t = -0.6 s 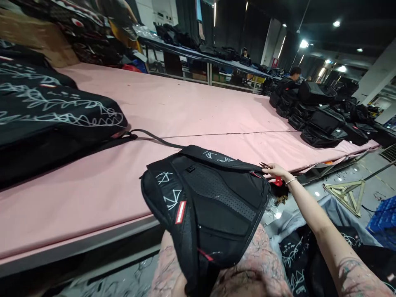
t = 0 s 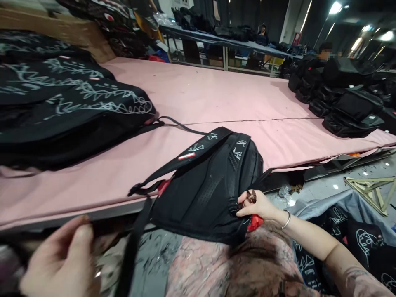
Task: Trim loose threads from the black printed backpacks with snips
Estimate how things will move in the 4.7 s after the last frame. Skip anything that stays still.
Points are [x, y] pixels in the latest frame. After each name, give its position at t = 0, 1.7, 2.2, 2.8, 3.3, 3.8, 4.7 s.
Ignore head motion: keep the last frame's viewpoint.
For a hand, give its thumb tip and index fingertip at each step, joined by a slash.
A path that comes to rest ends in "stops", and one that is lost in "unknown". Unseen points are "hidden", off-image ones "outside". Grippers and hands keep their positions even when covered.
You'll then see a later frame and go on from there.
black printed backpack: [210, 186] [223, 181] [220, 179] [241, 158] [220, 182] [217, 181] [214, 181]
thread snips with red ribbon: [251, 197] [255, 199] [253, 203] [250, 209] [247, 214] [264, 203] [252, 195]
left hand: [101, 220]/[105, 211] [234, 206]/[232, 207] [237, 203]/[236, 207] unknown
right hand: [238, 213]/[239, 202] [258, 200]/[257, 197] [256, 200]/[257, 200] [236, 216]/[242, 205] [251, 210]/[248, 205] [261, 208]/[259, 198] [255, 196]/[254, 195]

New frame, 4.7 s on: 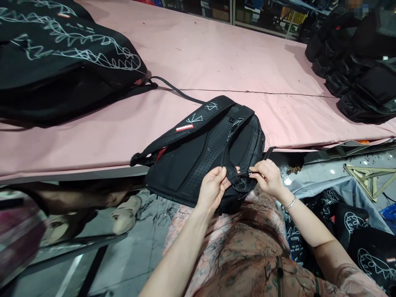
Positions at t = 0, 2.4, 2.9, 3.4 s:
thread snips with red ribbon: [247, 173] hidden hidden [272, 191]

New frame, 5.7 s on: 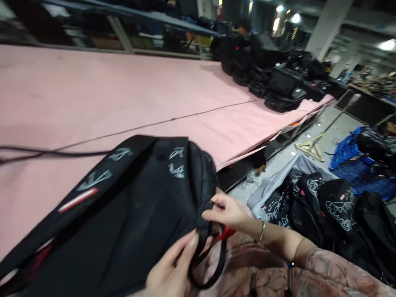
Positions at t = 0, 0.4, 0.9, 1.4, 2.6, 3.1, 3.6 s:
black printed backpack: [127, 223] [124, 222] [125, 221] [126, 218] [113, 237] [125, 229] [130, 225]
thread snips with red ribbon: [215, 204] [210, 218] [202, 225] [211, 213] [212, 197] [217, 199] [220, 194]
left hand: [200, 239]/[197, 235] [186, 241]/[188, 235] [186, 242]/[190, 235] [183, 240]/[185, 235] [185, 200]/[191, 197] [204, 193]/[202, 194] [189, 189]/[189, 193]
right hand: [200, 220]/[209, 214] [213, 220]/[210, 218] [209, 223]/[208, 222] [204, 225]/[203, 214] [203, 203]/[207, 204] [208, 206]/[211, 206] [219, 195]/[218, 194]

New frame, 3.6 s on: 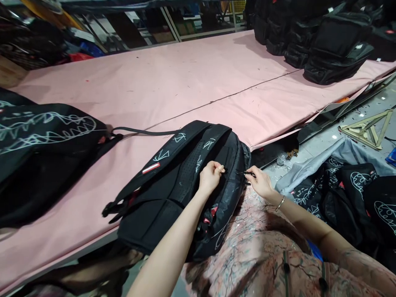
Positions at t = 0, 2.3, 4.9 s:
black printed backpack: [183, 188] [168, 160] [163, 98]
thread snips with red ribbon: [249, 174] [242, 171] [234, 99]
right hand: [247, 175]/[247, 174] [242, 173]/[240, 172] [231, 99]/[228, 97]

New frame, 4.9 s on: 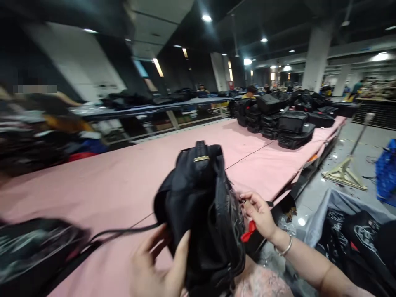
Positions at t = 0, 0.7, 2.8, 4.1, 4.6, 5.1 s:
black printed backpack: [199, 219] [202, 231] [156, 254] outside outside outside
thread snips with red ribbon: [244, 202] [211, 197] [222, 205] [173, 234] [173, 235] [120, 278]
right hand: [243, 205]/[239, 200] [212, 205]/[213, 199] [206, 210]/[212, 191] [158, 245]/[157, 237] [158, 246]/[159, 239] [129, 288]/[129, 272]

